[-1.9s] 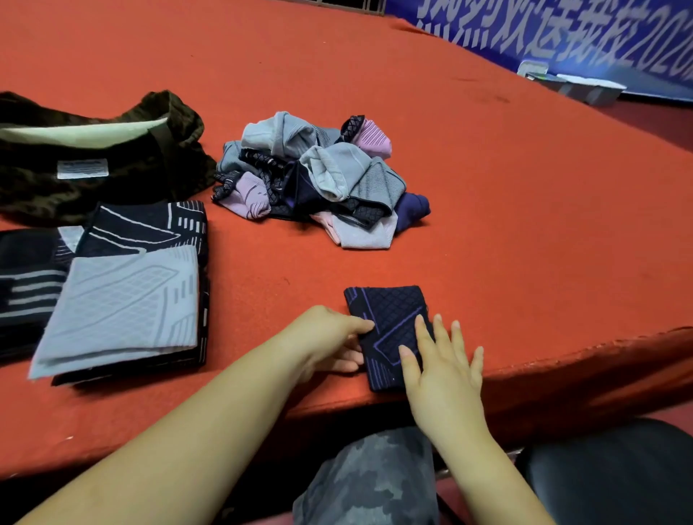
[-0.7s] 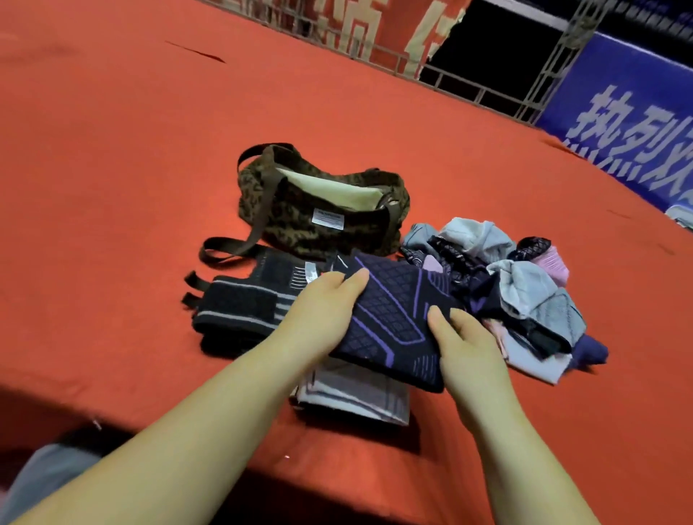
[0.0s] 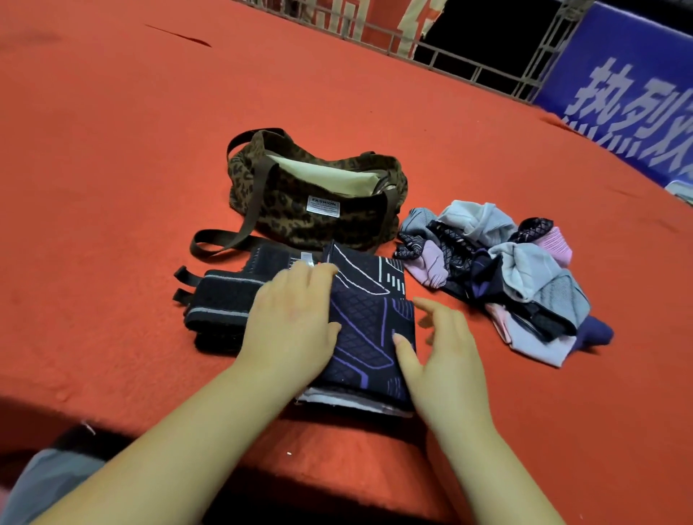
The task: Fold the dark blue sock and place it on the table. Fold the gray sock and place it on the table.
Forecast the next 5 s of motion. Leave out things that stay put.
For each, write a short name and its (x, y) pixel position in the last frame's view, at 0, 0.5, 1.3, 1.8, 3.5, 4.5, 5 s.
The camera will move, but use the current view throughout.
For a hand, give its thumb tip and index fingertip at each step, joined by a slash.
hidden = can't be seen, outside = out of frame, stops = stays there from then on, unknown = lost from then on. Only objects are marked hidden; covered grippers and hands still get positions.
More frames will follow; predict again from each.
dark blue sock with purple pattern: (363, 341) (357, 350) (344, 335) stops
light gray patterned sock: (525, 268) (525, 268) (525, 268) (524, 265) (562, 424) (592, 456) (543, 416)
left hand: (335, 327)/(331, 277) (366, 369)/(357, 296) (518, 369)/(492, 324) (491, 284)/(473, 266) (523, 382)/(547, 386) (592, 435)/(580, 426) (489, 349)/(495, 361)
right hand: (394, 334)/(409, 299) (379, 363)/(370, 304) unknown

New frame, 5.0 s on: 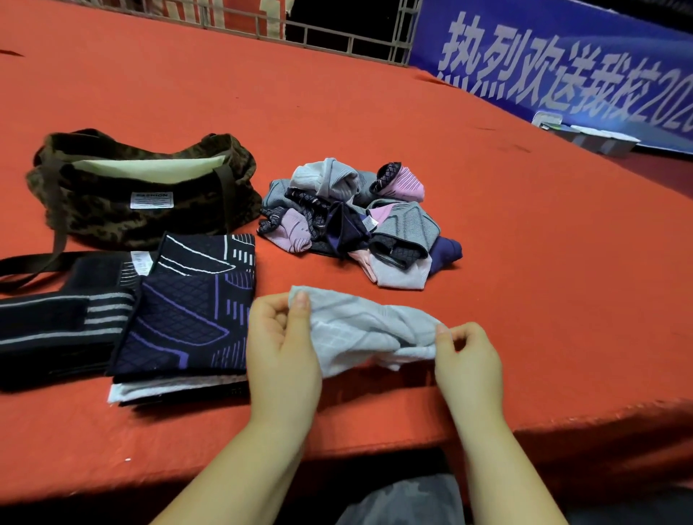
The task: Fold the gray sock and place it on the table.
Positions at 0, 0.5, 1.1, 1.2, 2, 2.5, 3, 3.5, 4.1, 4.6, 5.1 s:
light gray patterned sock: (368, 333) (391, 364) (385, 368) (386, 369) (430, 398) (391, 360) (385, 355) (379, 359) (417, 341) (437, 354) (433, 355)
left hand: (296, 289)/(301, 298) (311, 316)/(311, 319) (339, 414)/(307, 403) (342, 403)/(315, 404) (310, 333)/(289, 312) (350, 362)/(323, 309) (377, 364)/(349, 316) (312, 355)/(316, 315) (357, 339)/(341, 302) (417, 356)/(409, 308) (420, 361)/(411, 319)
right hand: (445, 327)/(446, 340) (470, 319)/(483, 315) (446, 365)/(447, 362) (453, 364)/(452, 363) (543, 332)/(563, 327) (428, 352)/(443, 325) (385, 359)/(402, 324) (359, 374)/(383, 329) (392, 345)/(389, 331) (448, 353)/(460, 333) (438, 360)/(433, 333)

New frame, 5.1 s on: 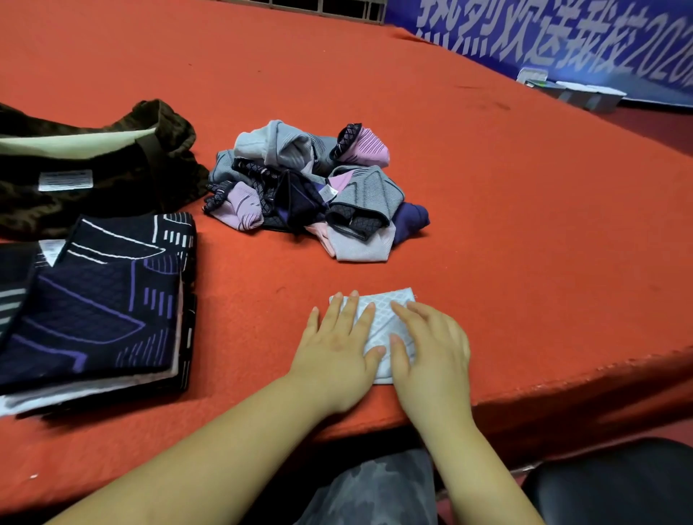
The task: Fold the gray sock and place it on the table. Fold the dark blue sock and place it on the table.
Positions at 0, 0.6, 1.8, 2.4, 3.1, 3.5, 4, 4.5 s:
light gray patterned sock: (382, 333) (387, 333) (84, 175) (131, 224) (121, 238) (130, 242) (119, 233) (119, 233)
left hand: (378, 339)/(370, 294) (376, 336)/(371, 295) (37, 174)/(59, 183) (99, 225)/(67, 232) (103, 242)/(113, 205) (110, 260)/(122, 219) (262, 191)/(252, 199) (286, 193)/(288, 195)
right hand: (395, 337)/(392, 308) (399, 333)/(417, 334) (107, 175)/(113, 173) (159, 218)/(177, 221) (115, 236)/(133, 198) (135, 243)/(144, 210) (276, 203)/(290, 176) (273, 206)/(280, 200)

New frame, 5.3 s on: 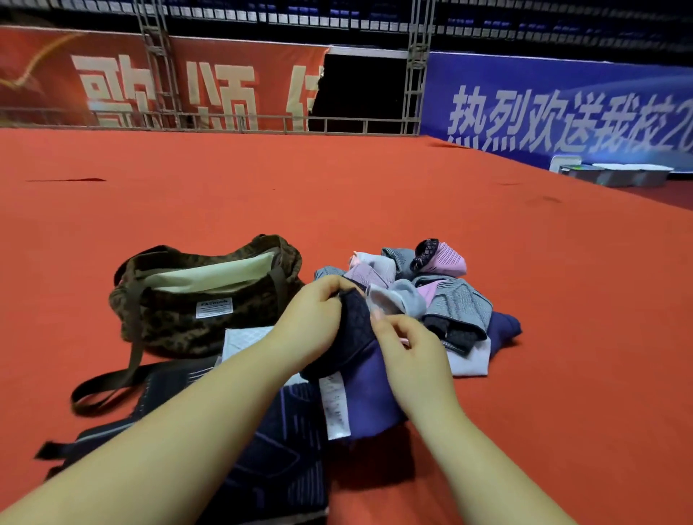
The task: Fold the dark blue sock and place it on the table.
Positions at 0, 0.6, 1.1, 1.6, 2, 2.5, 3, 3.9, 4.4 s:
dark blue sock with purple pattern: (357, 363) (388, 368) (383, 344) (392, 345) (469, 399) (461, 443) (476, 447) (467, 459) (461, 460)
left hand: (331, 304)/(362, 299) (397, 315)/(386, 330) (318, 302)/(333, 312) (282, 295)/(297, 314) (399, 346)/(369, 383) (380, 422)/(346, 398) (383, 428)/(389, 429) (390, 459)/(360, 409) (440, 465)/(406, 410)
right hand: (370, 316)/(368, 335) (404, 315)/(405, 341) (459, 326)/(452, 345) (528, 323)/(516, 345) (547, 321)/(554, 351) (533, 427)/(534, 420) (566, 408)/(571, 415) (535, 412)/(541, 391) (496, 442)/(503, 401)

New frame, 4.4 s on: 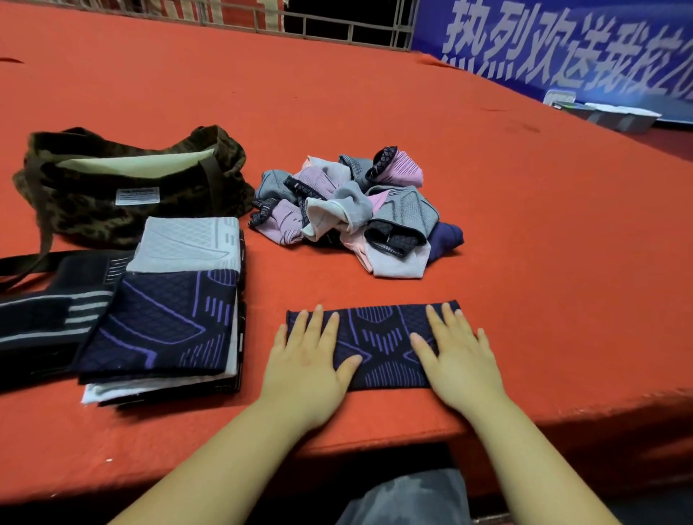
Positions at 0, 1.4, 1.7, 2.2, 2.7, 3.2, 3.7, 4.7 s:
dark blue sock with purple pattern: (379, 345) (443, 332) (445, 339) (426, 340) (433, 330) (329, 244) (138, 156) (173, 226)
left hand: (355, 346)/(332, 301) (439, 333)/(427, 290) (437, 352)/(428, 305) (392, 319)/(365, 289) (417, 314)/(408, 312) (305, 214)/(308, 196) (163, 157)/(195, 175) (156, 208)/(139, 227)
right hand: (413, 331)/(428, 299) (446, 354)/(469, 308) (466, 364)/(475, 322) (452, 335)/(470, 308) (442, 328)/(464, 308) (355, 246)/(336, 248) (108, 192)/(124, 176) (223, 216)/(231, 233)

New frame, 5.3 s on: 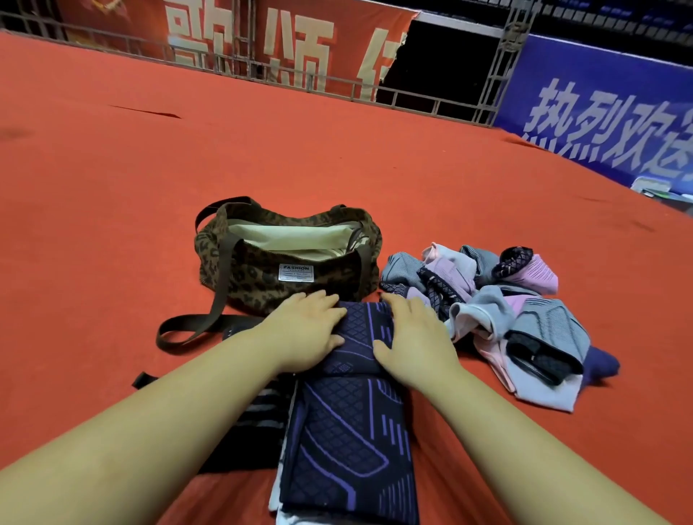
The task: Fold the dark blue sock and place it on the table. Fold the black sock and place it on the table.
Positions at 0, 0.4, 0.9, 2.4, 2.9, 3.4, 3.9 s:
black patterned sock with gray lining: (547, 340) (547, 340) (550, 337) (531, 458) (517, 429) (522, 446) (537, 496)
left hand: (347, 331)/(350, 294) (346, 352)/(344, 312) (489, 362)/(492, 348) (581, 453)/(567, 437) (496, 403)/(508, 400) (460, 381)/(480, 391) (512, 430)/(522, 435)
right hand: (376, 334)/(382, 289) (365, 343)/(359, 309) (525, 379)/(525, 361) (596, 441)/(566, 428) (608, 440)/(610, 465) outside (641, 474)/(645, 475)

